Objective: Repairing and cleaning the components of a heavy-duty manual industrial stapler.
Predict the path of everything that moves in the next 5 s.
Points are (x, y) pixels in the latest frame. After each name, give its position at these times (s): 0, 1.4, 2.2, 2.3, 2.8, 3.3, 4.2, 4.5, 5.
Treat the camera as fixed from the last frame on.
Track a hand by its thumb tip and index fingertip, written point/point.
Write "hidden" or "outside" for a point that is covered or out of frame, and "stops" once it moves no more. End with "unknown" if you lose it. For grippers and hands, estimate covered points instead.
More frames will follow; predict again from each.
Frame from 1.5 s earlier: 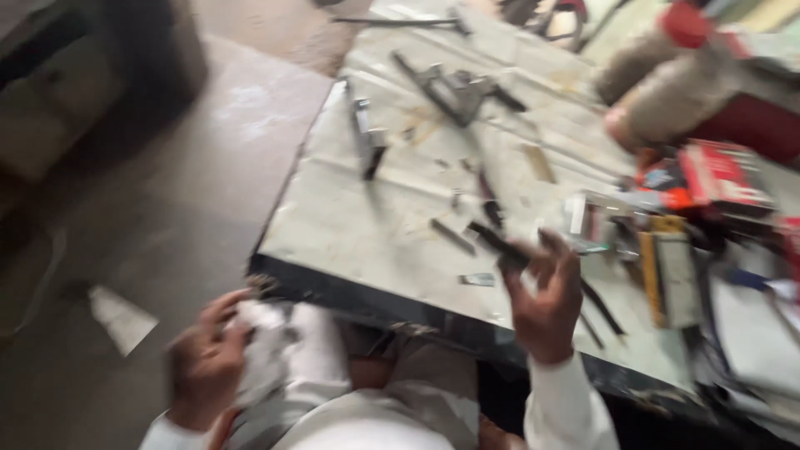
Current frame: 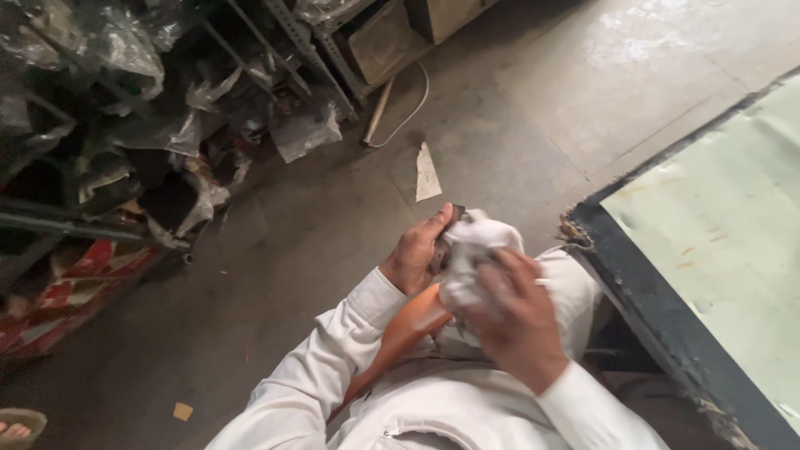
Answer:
metal stapler channel piece: (448, 231) (487, 241) (474, 234) (458, 217) (444, 205) (449, 208) (460, 213) (447, 226) (453, 201)
white cleaning rag: (475, 256) (501, 235) (509, 221) (514, 228) (484, 243) (489, 245) (507, 254) (500, 238) (477, 229)
left hand: (445, 205)/(472, 224) (485, 216)/(503, 244) (468, 204)/(496, 218) (442, 191)/(472, 200) (429, 182)/(455, 202) (472, 204)/(516, 195) (426, 167)/(446, 186) (409, 173)/(432, 185) (434, 172)/(462, 192)
right hand: (476, 300)/(485, 268) (484, 294)/(491, 255) (503, 247)/(513, 208) (523, 240)/(529, 219) (484, 272)/(483, 251) (468, 276)/(471, 263) (523, 238)/(513, 231) (501, 255)/(496, 244) (466, 259)/(466, 236)

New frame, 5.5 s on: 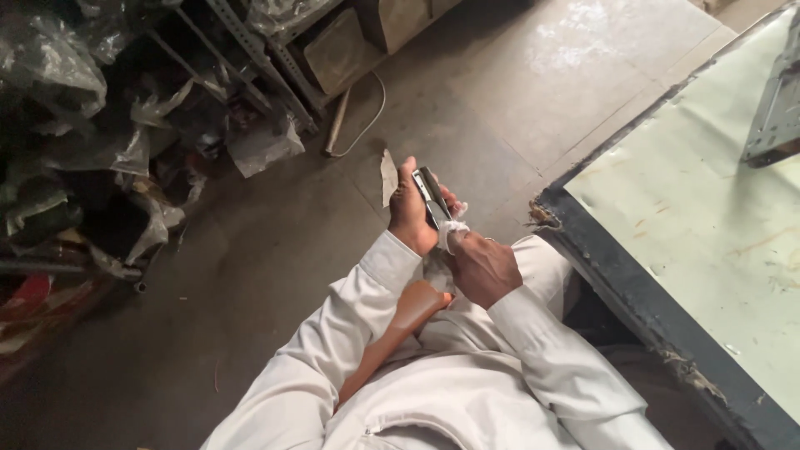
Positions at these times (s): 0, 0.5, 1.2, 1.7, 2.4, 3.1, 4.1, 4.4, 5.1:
metal stapler channel piece: (431, 196) (444, 201) (446, 200) (413, 186) (427, 234) (410, 226) (586, 196) stops
white cleaning rag: (448, 240) (445, 263) (454, 242) (465, 242) (473, 217) (525, 222) (596, 240) stops
red-handled screwdriver: hidden hidden hidden hidden hidden outside outside (744, 327) (767, 284)
left hand: (408, 160)/(431, 183) (434, 160)/(448, 182) (429, 162)/(447, 183) (381, 149)/(416, 165) (428, 200)/(450, 225) (382, 188)/(417, 203) (563, 142)/(608, 171) (554, 145)/(606, 172) (562, 147)/(614, 169)
right hand: (450, 258)/(456, 247) (447, 276)/(440, 255) (453, 257)/(461, 251) (472, 252)/(465, 235) (454, 236)/(451, 220) (592, 173)/(597, 190) outside (643, 340)/(675, 315) (633, 324)/(644, 271)

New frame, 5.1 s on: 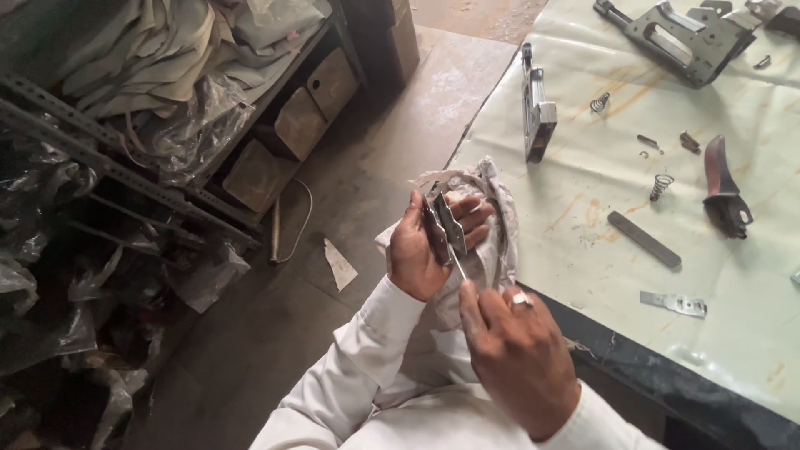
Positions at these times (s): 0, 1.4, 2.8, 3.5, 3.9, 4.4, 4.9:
metal stapler channel piece: (445, 226) (442, 225) (402, 237) (394, 238) (393, 234) (394, 240) (395, 249)
white cleaning rag: (485, 244) (485, 244) (433, 267) (441, 249) (424, 249) (423, 247) (420, 263)
red-handled screwdriver: (461, 271) (453, 217) (357, 231) (423, 230) hidden hidden hidden
left hand: (409, 192)/(451, 196) (412, 192)/(460, 201) (373, 207)/(398, 212) (363, 203)/(393, 209) (364, 206)/(397, 211) (368, 202)/(406, 212) (374, 205)/(409, 224)
right hand: (478, 323)/(466, 277) (469, 276)/(463, 234) (420, 246)/(414, 233) (443, 252)/(443, 238) (414, 282)/(406, 255) (421, 294)/(412, 267) (419, 283)/(414, 272)

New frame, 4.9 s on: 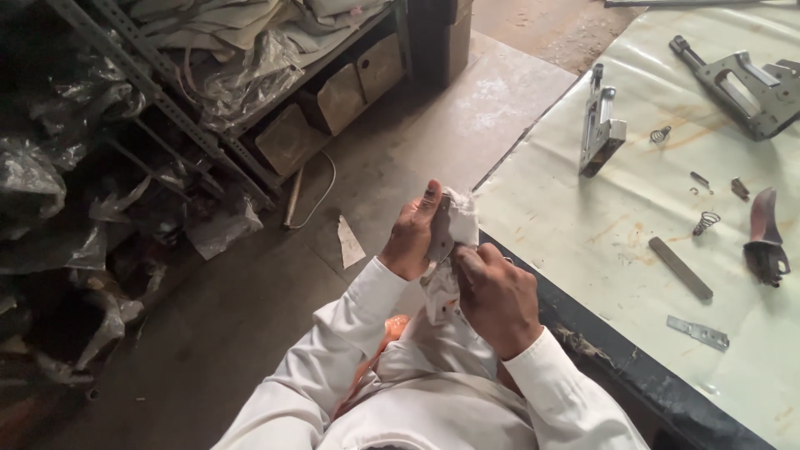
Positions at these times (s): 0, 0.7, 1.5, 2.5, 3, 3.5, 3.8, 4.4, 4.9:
metal stapler channel piece: (440, 229) (445, 236) (441, 234) (425, 211) (439, 225) (440, 235) (400, 208) (399, 217) (409, 214)
white cleaning rag: (452, 250) (449, 273) (442, 285) (427, 277) (437, 280) (434, 285) (506, 240) (508, 247) (501, 246)
red-handled screwdriver: hidden hidden hidden hidden (456, 212) (489, 183) (509, 166) (550, 130) hidden
left hand: (430, 182)/(458, 208) (437, 191)/(456, 221) (430, 189)/(449, 218) (405, 190)/(436, 213) (425, 194)/(445, 211) (425, 193)/(437, 215) (364, 165)/(400, 183) (363, 174)/(401, 193) (377, 176)/(412, 188)
right hand: (461, 266)/(458, 254) (464, 253)/(463, 229) (462, 230)/(465, 218) (446, 247)/(452, 236) (449, 271)/(450, 206) (453, 270)/(448, 221) (563, 214)/(585, 170) (552, 179)/(553, 144) (560, 194)/(559, 171)

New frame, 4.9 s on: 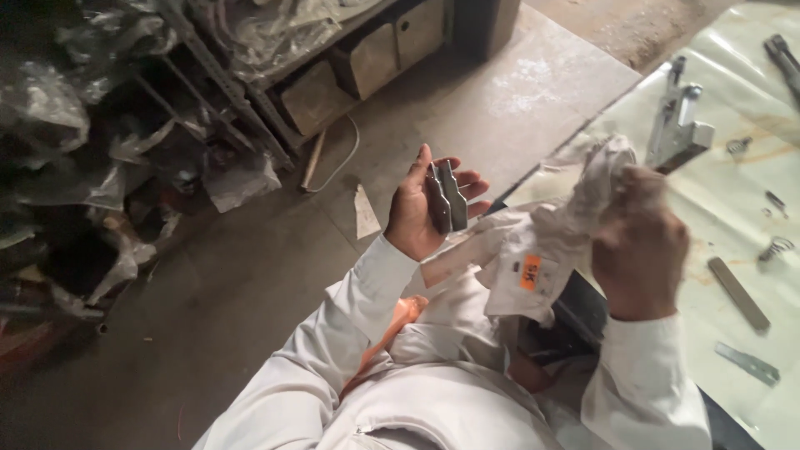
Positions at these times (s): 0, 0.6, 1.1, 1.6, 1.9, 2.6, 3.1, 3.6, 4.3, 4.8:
metal stapler channel piece: (446, 196) (507, 206) (499, 213) (477, 212) (496, 216) (513, 227) (512, 228) (515, 224) (521, 236) (508, 237)
white cleaning rag: (544, 244) (589, 217) stops
red-handled screwdriver: hidden hidden (514, 261) (619, 307) (566, 248) (527, 267) (533, 235) (537, 230) hidden hidden
left hand: (419, 151)/(454, 169) (490, 148)/(517, 172) (491, 155)/(517, 177) (467, 157)/(495, 170) (484, 162)/(520, 169) (494, 161)/(553, 172) (494, 165)/(553, 188) (496, 168)/(551, 193) (531, 189)/(547, 205) (525, 186)/(538, 208)
right hand: (620, 198)/(625, 173) (573, 302)/(585, 283) (527, 306)/(524, 279) (587, 297)/(592, 274) (562, 295)/(567, 261) (533, 304)/(542, 273) (537, 288)/(546, 245) (536, 290)/(546, 242) (569, 240)/(568, 232) (577, 258)/(586, 223)

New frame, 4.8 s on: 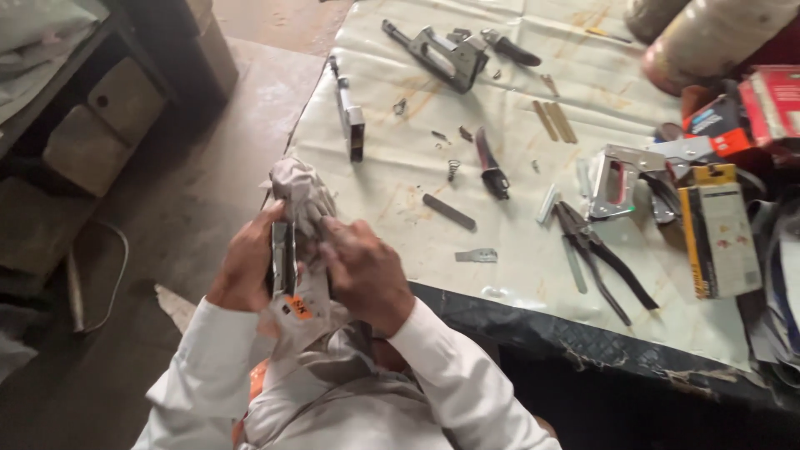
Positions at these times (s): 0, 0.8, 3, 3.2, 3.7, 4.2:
metal stapler channel piece: (282, 257) (339, 232) (534, 216) (534, 216) (534, 216) hidden
white cleaning rag: (304, 238) (304, 238) (146, 283) (145, 285) (149, 286) (180, 301)
red and black stapler handle: (490, 164) (490, 164) (506, 118) (432, 198) (276, 246) (229, 273)
left hand: (272, 206)/(296, 219) (292, 195)/(298, 170) (1, 272)/(65, 248) (54, 289)/(110, 261) (131, 339)/(149, 313) (191, 296)/(187, 274)
right hand: (333, 247)/(325, 216) (353, 263)/(359, 237) (506, 124)/(524, 88) (441, 197)/(456, 152) (306, 243)/(304, 222) (262, 277)/(257, 272)

